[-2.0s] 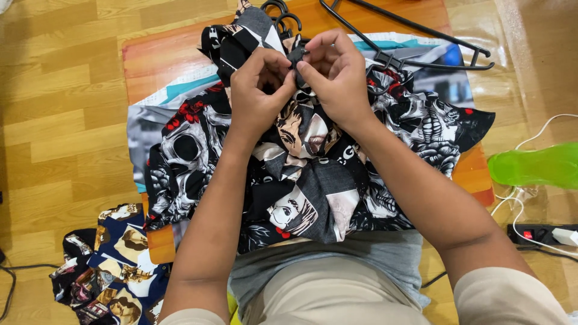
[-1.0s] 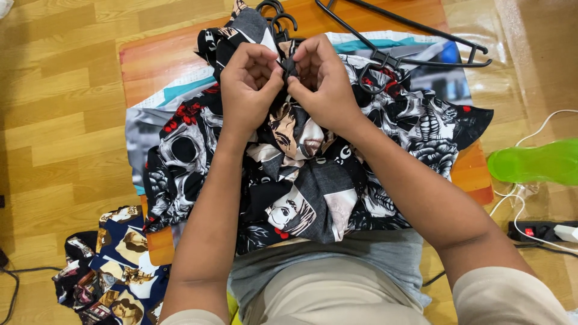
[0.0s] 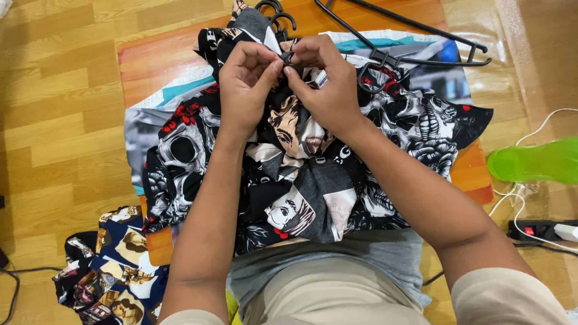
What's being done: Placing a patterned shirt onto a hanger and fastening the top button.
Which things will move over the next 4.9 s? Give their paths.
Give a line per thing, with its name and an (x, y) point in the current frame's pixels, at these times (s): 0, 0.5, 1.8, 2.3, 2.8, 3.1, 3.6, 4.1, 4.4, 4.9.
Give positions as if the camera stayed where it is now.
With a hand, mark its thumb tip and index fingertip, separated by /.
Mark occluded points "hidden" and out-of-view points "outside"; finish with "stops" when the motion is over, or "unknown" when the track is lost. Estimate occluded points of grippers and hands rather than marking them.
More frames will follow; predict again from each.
black portrait-print shirt: (294, 144) (291, 144) (290, 144) (289, 146) (283, 148) (285, 148) (285, 147) (282, 138) stops
left hand: (280, 62)/(271, 58) (280, 63)/(270, 60) (283, 68)/(280, 69) (249, 65)/(242, 66) (232, 63)/(224, 62) (268, 63)/(268, 61) (274, 81)/(271, 83) (219, 48)/(193, 43) (210, 45)/(188, 37) (217, 62)/(163, 8)
right hand: (288, 69)/(294, 53) (283, 73)/(281, 54) (290, 72)/(297, 54) (293, 57)/(307, 40) (280, 71)/(282, 64) (279, 72)/(296, 73) (289, 64)/(298, 69) (342, 20)/(340, 28) (344, 22)/(344, 14) (285, 64)/(293, 67)

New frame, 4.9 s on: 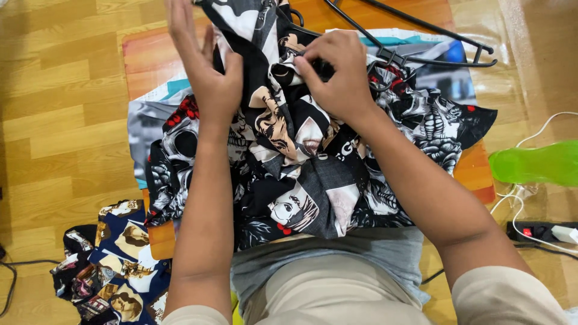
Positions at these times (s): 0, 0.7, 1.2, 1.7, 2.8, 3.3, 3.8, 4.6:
black portrait-print shirt: (291, 135) (267, 135) (279, 149) (294, 154) (273, 76) (293, 104) (311, 131) (292, 169)
left hand: (227, 55)/outside (100, 41)/(86, 38) (175, 125)/(133, 88) (233, 175)/(216, 125) unknown
right hand: (296, 59)/(303, 62) (321, 50)/(324, 48) (331, 124)/(333, 50) (365, 132)/(356, 125) (389, 80)/(378, 43) unknown

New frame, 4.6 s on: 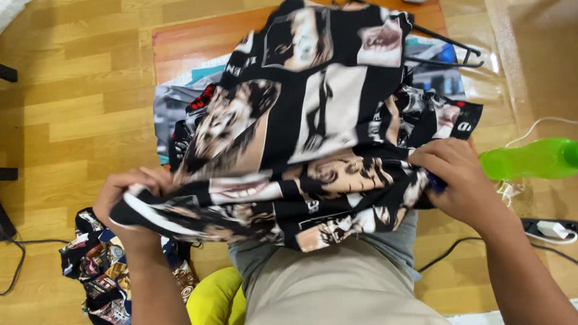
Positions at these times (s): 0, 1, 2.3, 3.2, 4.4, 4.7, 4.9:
black portrait-print shirt: (303, 140) (312, 143) (305, 142) (309, 140) (311, 116) (314, 115) (316, 115)
left hand: (143, 184)/(152, 185) (236, 280)/(260, 247) (203, 103)/(201, 110) (271, 253)/(276, 231) (203, 70)/(194, 73) (229, 182)/(217, 181) (210, 187)/(210, 188)
right hand: (436, 183)/(408, 162) (417, 192)/(416, 173) (403, 88)/(415, 73) (404, 242)/(392, 231) (400, 45)/(418, 26) (403, 166)/(421, 174) (429, 169)/(429, 167)

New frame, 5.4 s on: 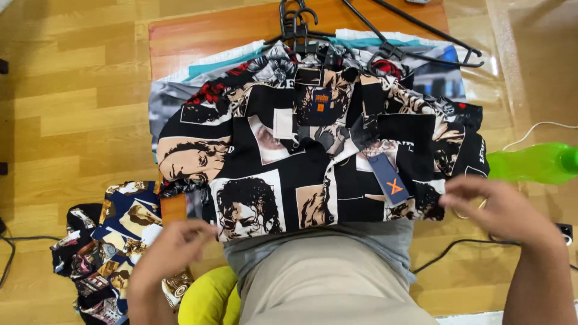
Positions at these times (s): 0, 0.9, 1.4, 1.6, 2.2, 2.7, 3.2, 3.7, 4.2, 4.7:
black portrait-print shirt: (321, 158) (317, 122) (316, 129) (314, 125) (317, 128) (316, 131) (315, 135) (306, 136) stops
left hand: (215, 234)/(220, 244) (193, 41)/(192, 45) (205, 77)/(203, 70) (233, 169)/(218, 197) (211, 213)/(214, 213) (212, 223)/(214, 230) (180, 131)/(160, 127) (123, 132)/(121, 136) (268, 201)/(261, 164) (216, 79)/(209, 59)
right hand: (443, 199)/(449, 205) (462, 18)/(457, 28) (413, 61)/(422, 47) (409, 128)/(426, 135) (443, 171)/(459, 166) (429, 206)/(431, 191) (278, 109)/(282, 98) (223, 100)/(217, 64) (225, 106)/(218, 64) (227, 106)/(219, 64)

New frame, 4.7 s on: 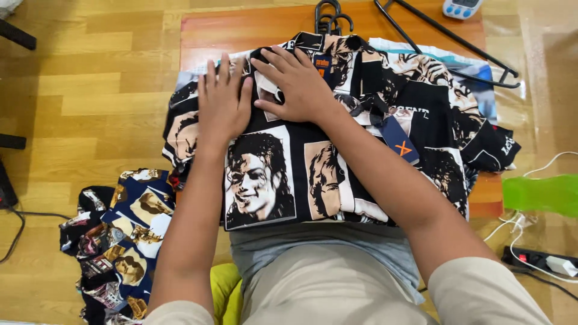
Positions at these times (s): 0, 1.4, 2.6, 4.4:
black portrait-print shirt: (327, 140) (345, 135) stops
left hand: (249, 76)/(243, 54) (409, 50)/(413, 44) (387, 49)/(397, 45) (375, 49)/(379, 46)
right hand: (255, 103)/(252, 60) outside/(573, 121) (463, 74)/(459, 52) unknown

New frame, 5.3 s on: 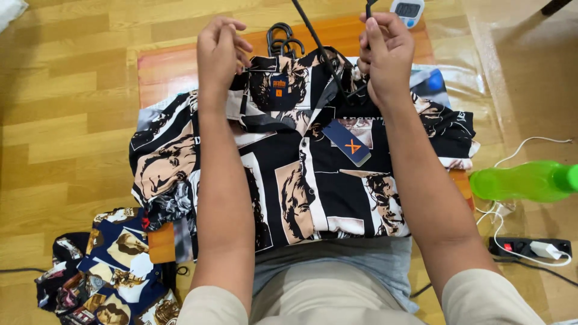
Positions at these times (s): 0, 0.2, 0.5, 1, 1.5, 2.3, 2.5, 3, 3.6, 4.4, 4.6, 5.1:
black plastic hanger: (345, 41) (352, 45) (349, 48) (359, 51) (272, 57) (209, 53) (244, 57) (288, 80) (297, 78) (321, 70) (318, 72) (315, 73)
left hand: (232, 26)/(246, 28) (269, 41)/(271, 51) (296, 46)/(283, 58) (283, 37)/(281, 44) outside (94, 16)/(105, 9) (140, 10)/(150, 11) (229, 45)/(232, 43) (256, 62)/(250, 65) (289, 82)/(283, 86) (264, 74)/(264, 75) (240, 91)/(234, 85)
right hand: (369, 18)/(363, 17) (376, 15)/(370, 15) (375, 17)/(368, 18) (385, 15)/(383, 23) (314, 62)/(304, 60) (336, 63)/(334, 52) (340, 53)/(338, 47) (340, 44)/(339, 42) (333, 47)/(333, 44) (303, 89)/(297, 74) (303, 88)/(297, 77) (310, 80)/(305, 74)

